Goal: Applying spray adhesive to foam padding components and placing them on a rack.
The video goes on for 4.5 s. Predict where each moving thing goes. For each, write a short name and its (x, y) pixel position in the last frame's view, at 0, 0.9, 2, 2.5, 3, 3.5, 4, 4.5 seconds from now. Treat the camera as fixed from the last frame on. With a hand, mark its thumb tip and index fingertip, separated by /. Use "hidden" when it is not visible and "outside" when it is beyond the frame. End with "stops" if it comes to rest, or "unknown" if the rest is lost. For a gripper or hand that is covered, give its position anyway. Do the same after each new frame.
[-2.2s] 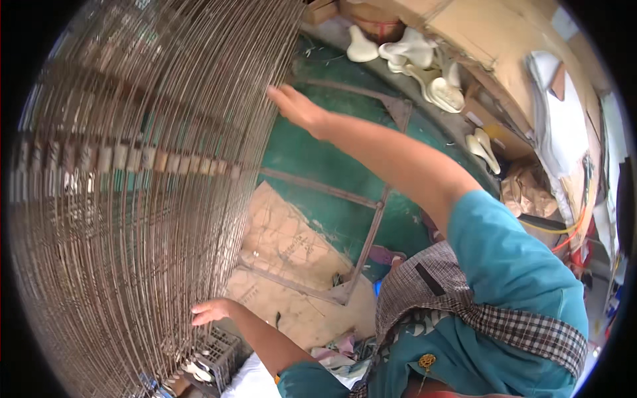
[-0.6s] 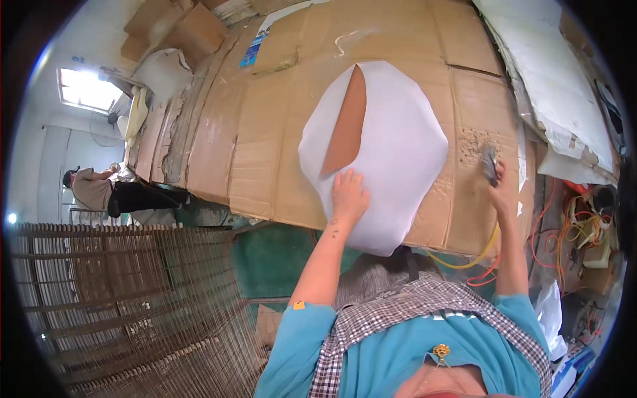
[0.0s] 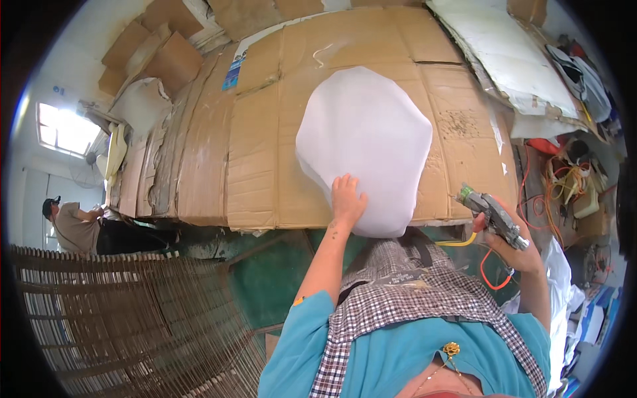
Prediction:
metal spray gun: (493, 214) (496, 300) (502, 302) (529, 277) (523, 256) (533, 269) (526, 255) (530, 262)
white and brown padding sheet: (364, 147) (364, 147) (364, 147) (364, 150) (364, 148) (364, 149) (363, 150) (326, 193)
left hand: (362, 194)/(354, 179) (313, 279)/(312, 275) (328, 271)/(329, 269) (350, 209)/(339, 201) (350, 208)/(346, 210) (349, 205)/(344, 210) (367, 211)/(362, 211) (229, 254)/(227, 219)
right hand: (488, 237)/(487, 198) (481, 309)/(499, 266) (495, 319)/(501, 279) (515, 291)/(523, 256) (508, 274)/(514, 237) (523, 284)/(529, 251) (517, 272)/(521, 235) (527, 279)/(529, 239)

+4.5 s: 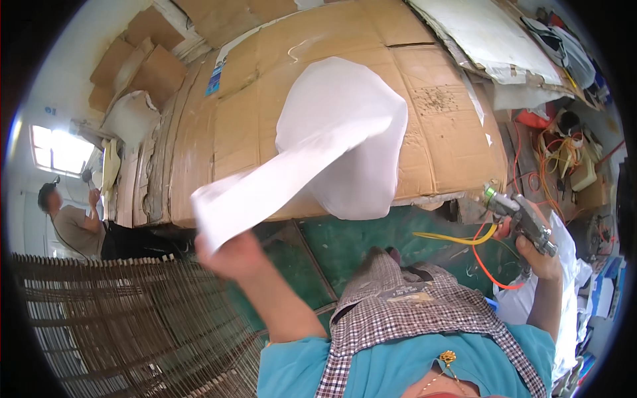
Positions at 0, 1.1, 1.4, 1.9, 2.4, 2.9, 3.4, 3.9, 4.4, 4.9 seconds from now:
metal spray gun: (521, 217) (516, 268) (516, 276) (499, 290) (520, 274) (526, 236) (423, 114) (423, 134) stops
white and brown padding sheet: (294, 169) (224, 267) (230, 279) (241, 285) (242, 275) (247, 281) (255, 278) (292, 299) (265, 286) (245, 278)
left hand: (203, 234)/(202, 201) (169, 304)/(169, 282) (177, 299)/(179, 276) (182, 299)/(182, 280) (187, 295)/(188, 276) (191, 294)/(193, 276) (201, 295)/(200, 286) (253, 344)/(253, 334) (247, 326)/(247, 320) (271, 323)/(272, 323)
right hand: (521, 238)/(517, 196) (495, 308)/(506, 271) (490, 321)/(507, 282) (474, 335)/(487, 297) (494, 315)/(509, 278) (511, 265)/(520, 230) (411, 131)/(411, 110) (308, 250)/(303, 244) (250, 254)/(247, 249) (273, 276)/(272, 269)

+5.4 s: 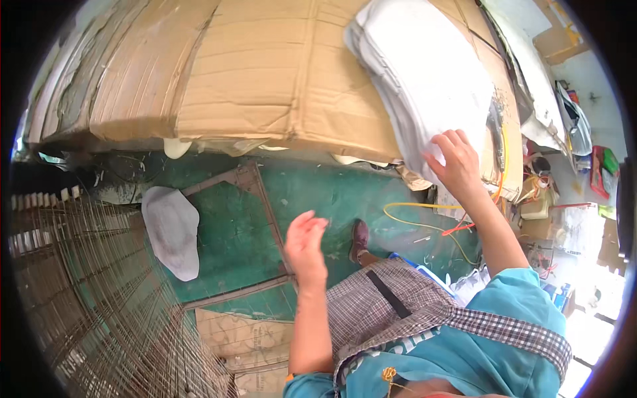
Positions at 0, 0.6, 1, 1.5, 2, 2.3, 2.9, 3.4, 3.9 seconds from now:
white and brown padding sheet: (428, 78) (428, 84) (429, 82) (434, 77) (416, 154) (360, 237) (248, 231) (251, 219) (251, 221)
left hand: (316, 226)/(311, 213) (444, 193)/(435, 180) (446, 182)/(431, 167) (445, 179)/(430, 163) (398, 233)/(384, 218) (311, 338)/(295, 321) (258, 294)/(247, 290) (263, 258)/(257, 258) (261, 255)/(256, 254)
right hand: (431, 154)/(438, 144) (437, 148)/(444, 144) (437, 144)/(442, 142) (443, 155)/(449, 153) (462, 75)/(463, 72) (415, 144)/(401, 136) (233, 169)/(232, 163) (234, 194)/(235, 193) (238, 198)/(233, 202)

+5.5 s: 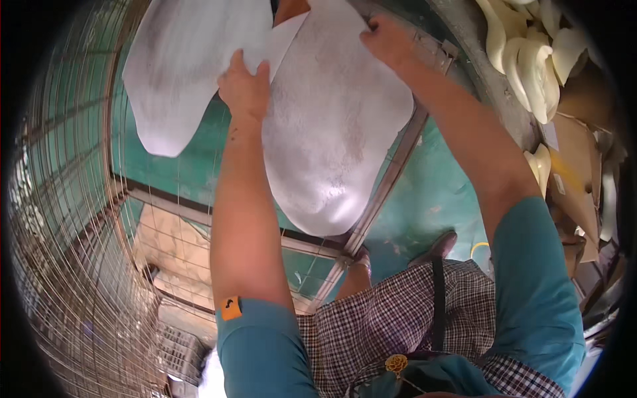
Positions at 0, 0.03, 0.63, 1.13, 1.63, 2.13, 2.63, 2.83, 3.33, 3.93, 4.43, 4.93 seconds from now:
white and brown padding sheet: (189, 65) (189, 65) (189, 65) (183, 79) (204, 60) stops
white and brown padding sheet: (333, 119) (332, 118) (344, 100) (354, 105) (427, 118) stops
left hand: (262, 71)/(239, 59) (260, 65)/(239, 53) (194, 101)/(188, 104) (176, 157)/(178, 160) (307, 253)/(283, 246) unknown
right hand: (366, 33)/(376, 27) (361, 35)/(370, 31) (438, 56)/(446, 40) (331, 208)/(323, 199) (500, 348)/(510, 343) (590, 297)/(602, 294) unknown

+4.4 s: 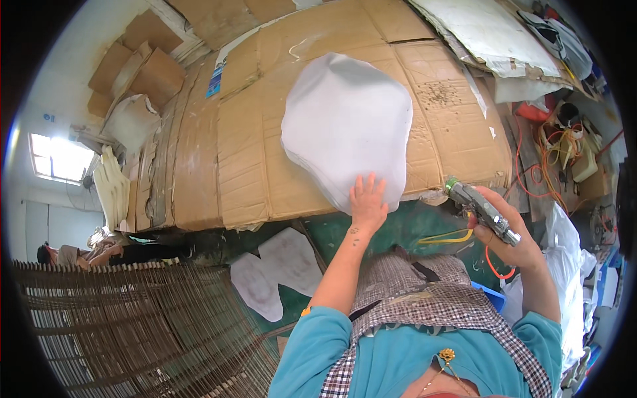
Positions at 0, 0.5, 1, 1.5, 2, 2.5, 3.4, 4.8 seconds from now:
metal spray gun: (483, 209) (505, 220) (511, 210) (510, 222) (510, 226) (519, 201) (525, 219) (524, 217)
white and brown padding sheet: (347, 129) (347, 129) (347, 129) (347, 129) (347, 132) (348, 132) (297, 201) (238, 276)
left hand: (385, 205)/(382, 181) (364, 219)/(358, 205) (338, 232)/(333, 224) (343, 208)/(338, 202) (347, 196)/(332, 189) (342, 188)/(340, 190) (231, 243)/(232, 223) (207, 298)/(191, 286)
right hand: (477, 231)/(472, 193) (498, 246)/(499, 202) (505, 243)/(503, 202) (506, 255)/(505, 213) (504, 258)/(498, 223) (516, 227)/(515, 189) (527, 247)/(522, 205) (510, 257)/(518, 215)

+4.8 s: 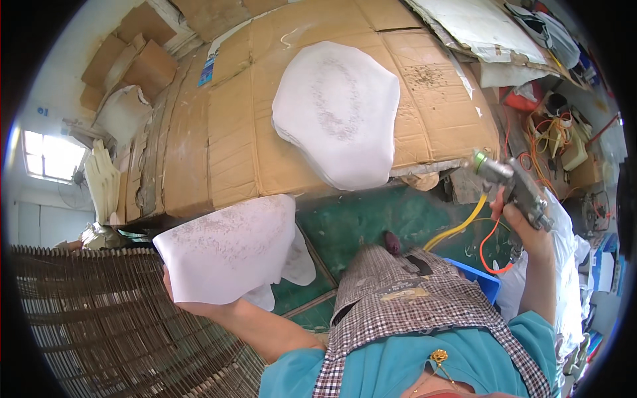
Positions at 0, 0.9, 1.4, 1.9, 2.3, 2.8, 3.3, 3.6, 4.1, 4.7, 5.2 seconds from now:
metal spray gun: (515, 187) (521, 177) (515, 166) (424, 93) (424, 93) (424, 93) (424, 93) (424, 93) (424, 93) hidden hidden
white and brown padding sheet: (227, 249) (232, 258) (232, 257) (259, 316) (323, 326) (322, 349) (319, 366) stops
white and brown padding sheet: (337, 112) (337, 112) (337, 112) (337, 112) (337, 112) (337, 112) (337, 112) (337, 112) (340, 120) (339, 150) (357, 175)
left hand: (194, 262)/(178, 252) (166, 281)/(167, 260) (186, 282)/(182, 262) (202, 366)/(199, 344) (296, 395)/(290, 386) (312, 396)/(309, 395) (334, 389)/(334, 390) (308, 314)/(303, 312) (346, 174)/(339, 176) (336, 232)/(324, 220) (332, 277)/(320, 266)
right hand: (505, 208)/(508, 169) (510, 194)/(509, 169) (506, 182)/(499, 149) (347, 205)/(343, 206) (310, 274)/(302, 272) (293, 340)/(287, 335) (336, 334)/(334, 330) (348, 231)/(342, 225) (408, 145)/(403, 139) (330, 131)/(332, 123) (377, 94)/(379, 92)

